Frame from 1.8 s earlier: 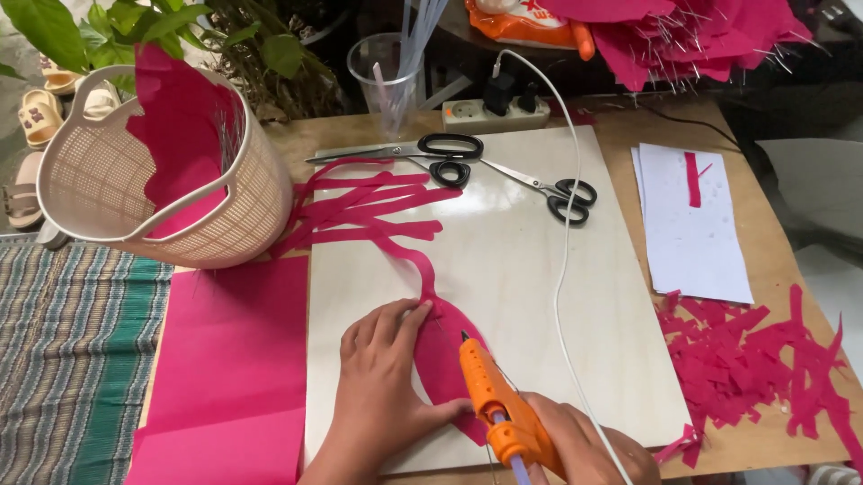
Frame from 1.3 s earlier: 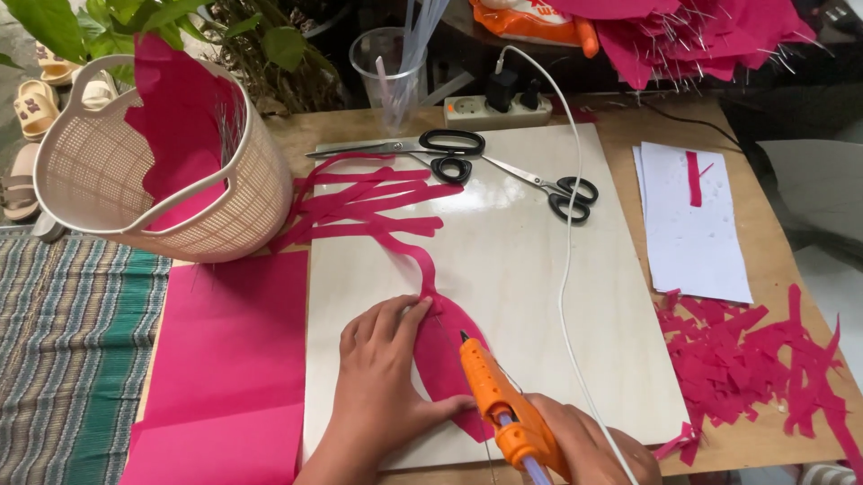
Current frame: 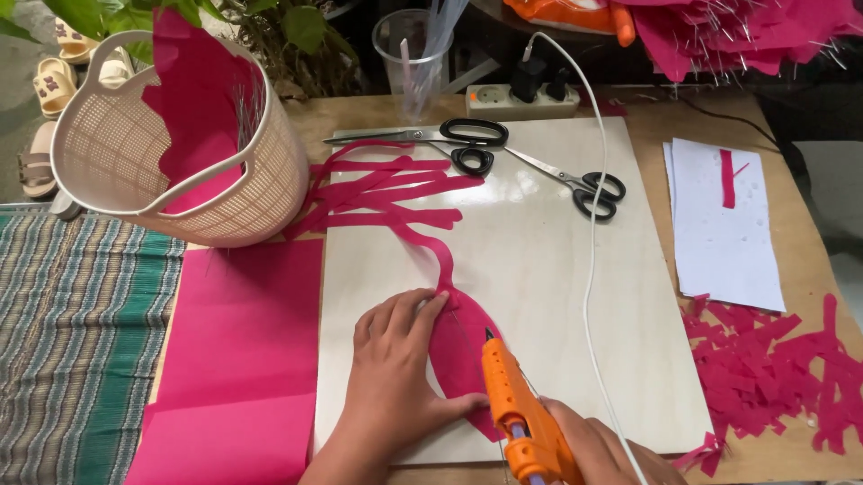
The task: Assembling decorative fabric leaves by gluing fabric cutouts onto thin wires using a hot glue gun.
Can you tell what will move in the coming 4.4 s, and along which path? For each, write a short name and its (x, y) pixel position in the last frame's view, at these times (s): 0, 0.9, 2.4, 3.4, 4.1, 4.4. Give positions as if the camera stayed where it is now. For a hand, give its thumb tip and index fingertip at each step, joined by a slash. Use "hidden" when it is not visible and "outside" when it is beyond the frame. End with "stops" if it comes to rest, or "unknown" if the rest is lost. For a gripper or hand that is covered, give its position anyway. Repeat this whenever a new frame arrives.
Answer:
orange hot glue gun: (523, 420) (520, 374) (518, 339) (531, 345) stops
pink fabric leaf with wire stem: (460, 353) (466, 367) (468, 365) (468, 368) (468, 380) (465, 388)
translucent glue stick: (535, 480) (612, 449) (711, 427) (735, 417) (731, 419) (726, 418)
left hand: (483, 403)/(443, 296) (488, 407)/(446, 299) (489, 405)/(441, 297) (485, 405)/(440, 301) (466, 381)/(439, 308) (440, 369)/(434, 316)
right hand: (544, 479)/(539, 400) (520, 398)/(521, 392) (525, 365)/(532, 375) (537, 372)/(543, 389) (535, 372)/(538, 381) (533, 374)/(537, 376)

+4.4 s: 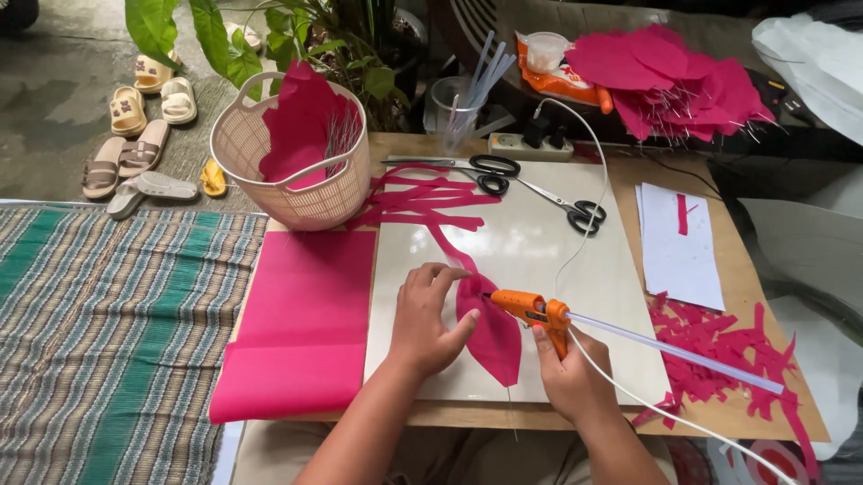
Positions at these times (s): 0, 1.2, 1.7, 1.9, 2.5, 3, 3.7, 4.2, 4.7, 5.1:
orange hot glue gun: (535, 311) (556, 350) (553, 349) (552, 348) (551, 348) (550, 347) (548, 345) (548, 344) (557, 345) (562, 348)
pink fabric leaf with wire stem: (491, 331) (473, 284) stops
translucent glue stick: (674, 352) (701, 340) (689, 326) (688, 326) (683, 323) (686, 313) (683, 311) (681, 311) (694, 313) (704, 320)
left hand: (472, 317)/(469, 278) (632, 343)/(625, 334) (622, 341)/(614, 331) (620, 342)/(614, 332) (616, 341)/(617, 332) (620, 336)/(623, 323) (615, 337)/(623, 322) (614, 336)/(619, 324) (623, 339)/(632, 323) (629, 344)/(635, 327)
right hand: (539, 328)/(540, 336) (541, 341)/(543, 341) (535, 342)/(539, 347) (537, 342)/(539, 341) (536, 340)/(536, 340) (536, 343)/(536, 343) (535, 341)/(537, 352) (535, 339)/(536, 349) (543, 340)/(543, 347) (548, 342)/(551, 352)

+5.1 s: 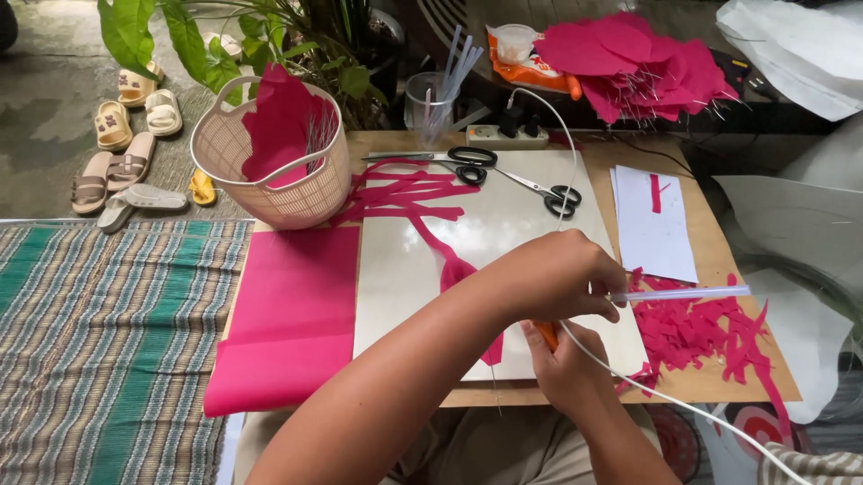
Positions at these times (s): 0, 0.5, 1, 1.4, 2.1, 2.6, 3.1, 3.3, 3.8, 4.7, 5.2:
orange hot glue gun: (546, 331) (546, 331) (546, 333) (543, 335) (540, 336) (550, 338) (550, 339) (549, 339) (544, 319) (533, 320) (537, 326)
pink fabric leaf with wire stem: (456, 273) (456, 273) (456, 273) (456, 273) (456, 273) (456, 273) (456, 273) (456, 273) (456, 273) (478, 307) (480, 306)
translucent glue stick: (677, 294) (671, 294) (676, 294) (672, 298) (667, 297) (683, 303) (681, 305) (678, 304) (666, 313) (659, 319) (642, 390)
left hand: (606, 321)/(611, 304) (603, 321)/(612, 304) (605, 322)/(614, 306) (602, 324)/(611, 308) (600, 325)/(608, 307) (611, 328)/(619, 312) (610, 329)/(618, 313) (608, 330)/(616, 314) (556, 275)/(551, 244) (462, 326)/(456, 307) (464, 327)/(458, 306)

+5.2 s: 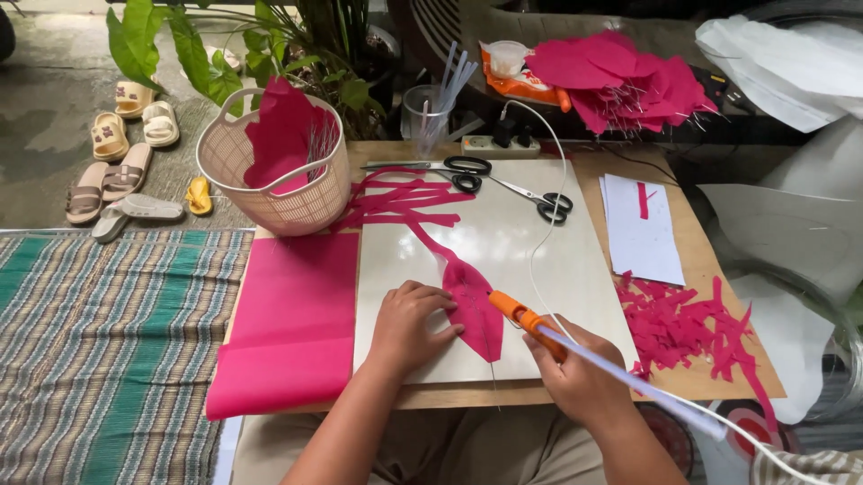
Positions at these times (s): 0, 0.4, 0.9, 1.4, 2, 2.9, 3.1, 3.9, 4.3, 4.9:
orange hot glue gun: (529, 322) (515, 317) (625, 276) (652, 256) stops
narrow pink fabric strip: (430, 244) (430, 244) (430, 244) (430, 244) (430, 244) (453, 268) (459, 277) (483, 308) stops
translucent glue stick: (628, 380) (528, 413) (584, 351) (598, 302) stops
left hand: (458, 328)/(452, 309) (458, 331)/(450, 310) (459, 332)/(452, 311) (459, 332)/(452, 310) (458, 333)/(453, 312) (460, 334)/(444, 277) (459, 332)/(443, 282) (462, 334)/(448, 278) stops
right hand: (529, 337)/(534, 326) (533, 343)/(531, 292) (630, 305)/(652, 273) (659, 286)/(684, 261) (543, 366)/(537, 373) (472, 284)/(459, 272) (482, 295)/(476, 290) (493, 324)/(483, 325) (487, 329)/(484, 328) (488, 331)/(487, 332)

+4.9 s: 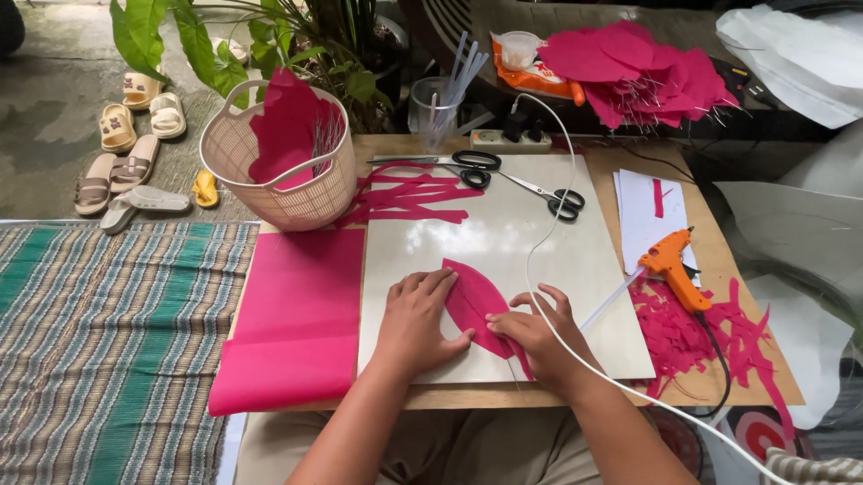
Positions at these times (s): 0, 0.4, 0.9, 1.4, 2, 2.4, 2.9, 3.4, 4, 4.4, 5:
narrow pink fabric strip: (491, 307) (492, 306) (494, 306) (495, 305) (495, 303) (494, 303) (493, 301) (502, 338) (494, 358) (482, 363) (481, 356)
left hand: (470, 332)/(455, 276) (470, 330)/(455, 276) (488, 348)/(456, 278) (499, 351)/(454, 278) (501, 351)/(454, 275) (501, 351)/(453, 273) (501, 349)/(451, 273) (504, 356)/(453, 276) (484, 338)/(451, 276) (477, 350)/(456, 279) (478, 353)/(458, 279)
right hand: (496, 334)/(495, 334) (497, 331)/(495, 333) (503, 325)/(499, 329) (503, 326)/(499, 327) (500, 326)/(501, 331) (497, 328)/(502, 331) (490, 341)/(502, 334) (525, 376)/(495, 331) (524, 399)/(495, 353) (501, 329)/(476, 300) (499, 335)/(471, 301)

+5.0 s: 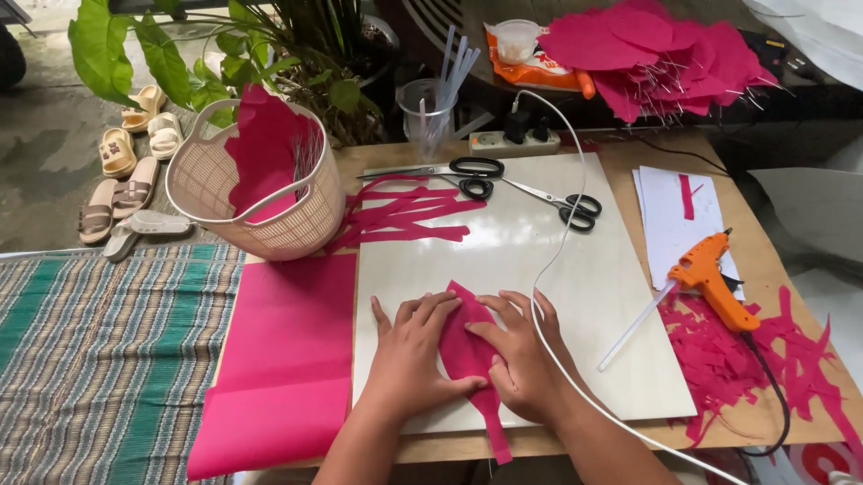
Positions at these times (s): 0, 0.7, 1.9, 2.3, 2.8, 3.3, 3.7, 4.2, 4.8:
narrow pink fabric strip: (484, 395) (482, 397) (487, 396) (490, 392) (499, 382) (500, 379) (498, 378) (494, 375) (490, 373)
left hand: (483, 387)/(457, 304) (481, 386)/(454, 306) (484, 386)/(455, 300) (486, 381)/(453, 298) (491, 362)/(434, 293) stops
right hand: (504, 368)/(471, 330) (493, 359)/(467, 314) (502, 370)/(470, 333) (506, 371)/(471, 338) (514, 428)/(519, 424) (531, 440)/(520, 417) (539, 430)/(518, 419) (518, 424)/(506, 400) (512, 403)/(510, 399)

